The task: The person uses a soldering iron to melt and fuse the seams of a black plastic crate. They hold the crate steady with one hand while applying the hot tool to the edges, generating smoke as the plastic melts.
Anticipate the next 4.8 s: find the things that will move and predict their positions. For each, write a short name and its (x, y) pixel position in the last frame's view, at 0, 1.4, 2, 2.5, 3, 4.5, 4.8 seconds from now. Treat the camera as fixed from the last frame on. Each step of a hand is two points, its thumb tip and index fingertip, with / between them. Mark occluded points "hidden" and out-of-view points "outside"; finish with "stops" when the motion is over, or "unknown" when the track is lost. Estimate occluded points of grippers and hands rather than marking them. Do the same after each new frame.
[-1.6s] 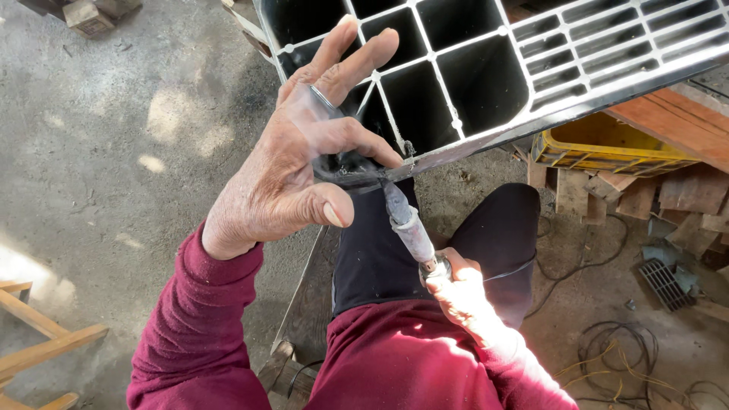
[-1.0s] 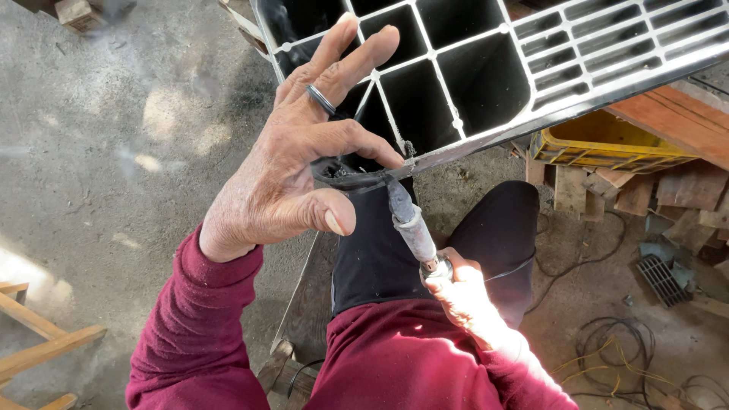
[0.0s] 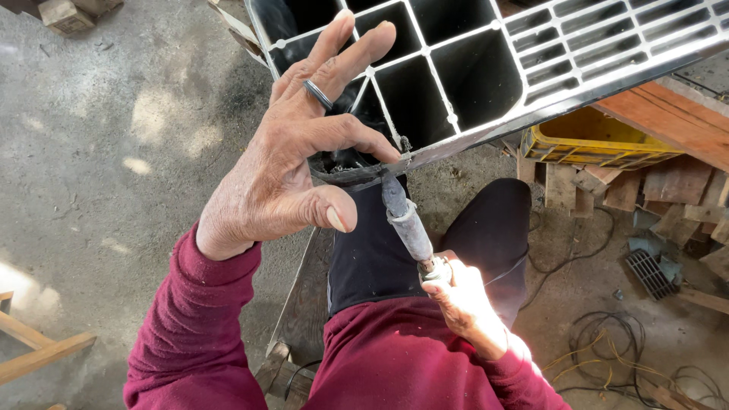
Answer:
soldering iron with green collar: (417, 243) (420, 237) (426, 232) (428, 232) (415, 236) (424, 219) (426, 219)
left hand: (345, 237)/(386, 166) (393, 207)/(390, 161) (396, 185)/(391, 168) (385, 182)/(388, 164) (376, 182)/(383, 162) (426, 274)/(435, 228) (434, 270)/(438, 234)
right hand: (423, 281)/(427, 270) (433, 278)/(427, 267) (443, 266)/(429, 264) (437, 267)/(432, 263) (427, 271)/(425, 259) (426, 254)/(426, 238) (425, 254)/(428, 232)

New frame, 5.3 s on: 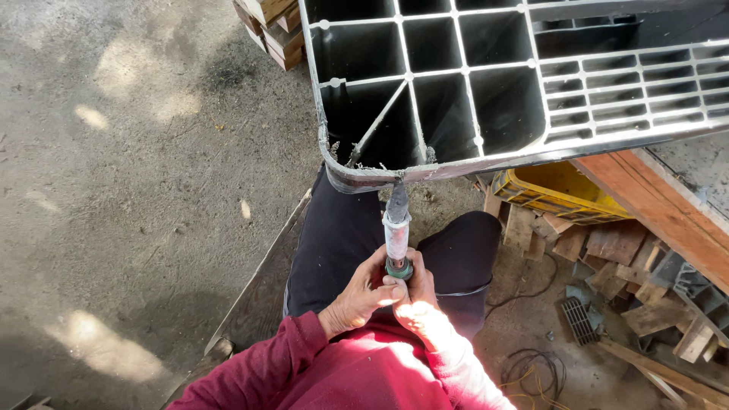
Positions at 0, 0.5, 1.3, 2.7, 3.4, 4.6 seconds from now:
left hand: (402, 292)/(412, 256) (405, 293)/(415, 260) (410, 302)/(421, 269) (410, 292)/(417, 255) (409, 292)/(415, 255) (407, 295)/(417, 261)

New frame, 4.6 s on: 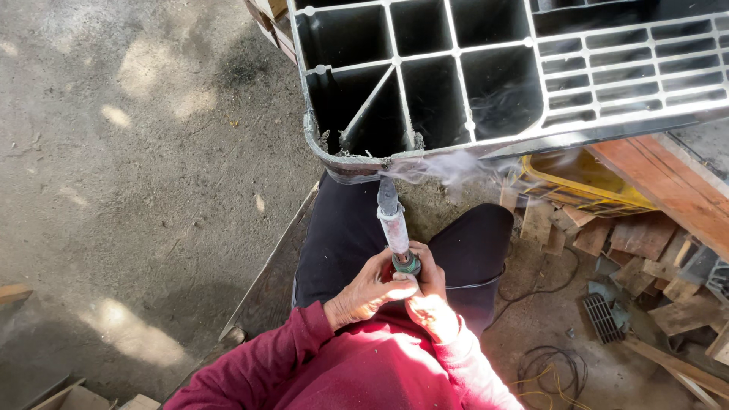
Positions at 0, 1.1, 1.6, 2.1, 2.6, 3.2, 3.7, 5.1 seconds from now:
soldering iron with green collar: (398, 237) (410, 236) (409, 238) (415, 239) (441, 236) (446, 234) (445, 261) (413, 226)
left hand: (411, 288)/(422, 254) (431, 286)/(440, 250) (428, 289)/(438, 254) (438, 290)/(450, 251) (462, 290)/(481, 258) (474, 285)/(491, 256) (454, 321)/(475, 274) (422, 273)/(429, 242)
right hand: (394, 270)/(403, 251) (413, 272)/(415, 251) (411, 270)/(422, 254) (418, 270)/(429, 256) (457, 276)/(465, 260) (459, 272)/(467, 257) (480, 304)/(444, 298) (400, 275)/(407, 243)

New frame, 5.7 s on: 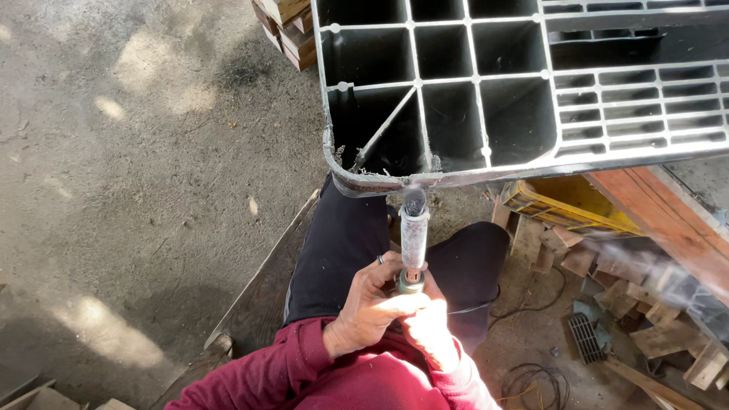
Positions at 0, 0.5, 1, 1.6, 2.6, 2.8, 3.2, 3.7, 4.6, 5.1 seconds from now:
soldering iron with green collar: (413, 251) (403, 252) (419, 244) (460, 240) (458, 235) (454, 233) (451, 230) (446, 228) (459, 243) (460, 238)
left hand: (419, 306)/(423, 275) (419, 304)/(416, 274) (436, 291)/(446, 262) (484, 287)/(499, 275) (480, 284)/(492, 250) (478, 276)/(491, 252) (475, 274)/(485, 256) (472, 267)/(481, 253) (481, 287)/(490, 271) (483, 280)/(502, 255)
right hand: (400, 296)/(403, 263) (396, 299)/(394, 270) (416, 291)/(424, 260) (481, 299)/(485, 265) (463, 281)/(473, 252) (468, 282)/(475, 250) (469, 280)/(471, 252) (464, 275)/(471, 250) (480, 302)/(471, 263) (478, 285)/(480, 250)

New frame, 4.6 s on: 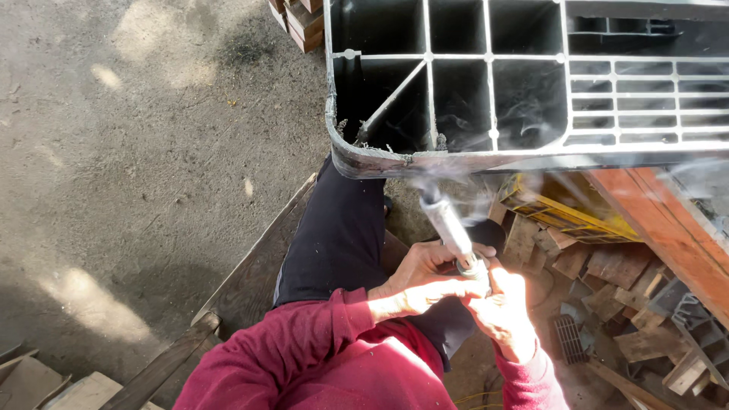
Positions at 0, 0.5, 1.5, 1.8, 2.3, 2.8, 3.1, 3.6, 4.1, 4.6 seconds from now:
left hand: (475, 284)/(485, 269) (478, 277)/(498, 253) (490, 274)/(506, 257) (491, 275)/(512, 252) (490, 273)/(513, 247) (487, 273)/(506, 246) (485, 274)/(506, 244) (493, 271)/(507, 254) (490, 270)/(508, 248) (481, 272)/(498, 240)
right hand: (473, 299)/(466, 260) (472, 282)/(475, 248) (481, 274)/(487, 243) (477, 274)/(493, 244) (476, 273)/(499, 264) (471, 271)/(488, 250) (469, 271)/(488, 256) (475, 271)/(494, 253) (473, 264)/(492, 237) (464, 268)/(477, 243)

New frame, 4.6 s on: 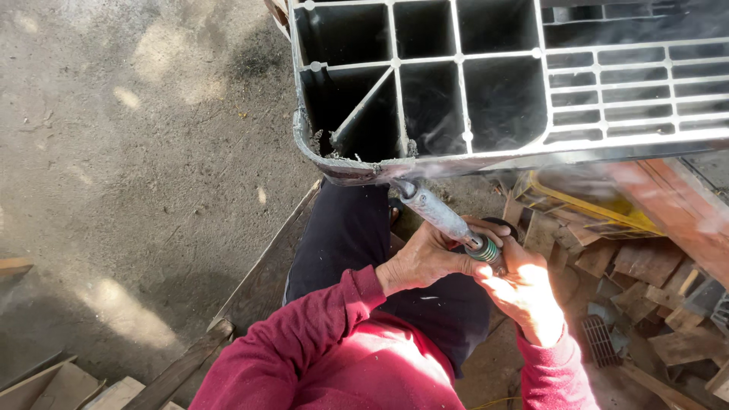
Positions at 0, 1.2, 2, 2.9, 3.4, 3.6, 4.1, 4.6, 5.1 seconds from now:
soldering iron with green collar: (453, 225) (383, 254) (393, 254) (398, 248) (385, 241) (384, 240) (392, 243) stops
left hand: (486, 269)/(503, 235) (391, 291)/(409, 278) (391, 276)/(374, 223) (421, 161)/(409, 150) (429, 165)/(414, 156) (428, 162)/(409, 158) (415, 156)/(407, 156) (404, 157)/(395, 159) (399, 160)/(391, 158)
right hand: (470, 265)/(485, 238) (389, 295)/(376, 292) (405, 290)/(390, 287) (408, 290)/(398, 286) (393, 281)/(388, 277) (395, 283)/(385, 275) (403, 291)/(385, 287) (400, 293)/(386, 292) (398, 294)/(386, 291)

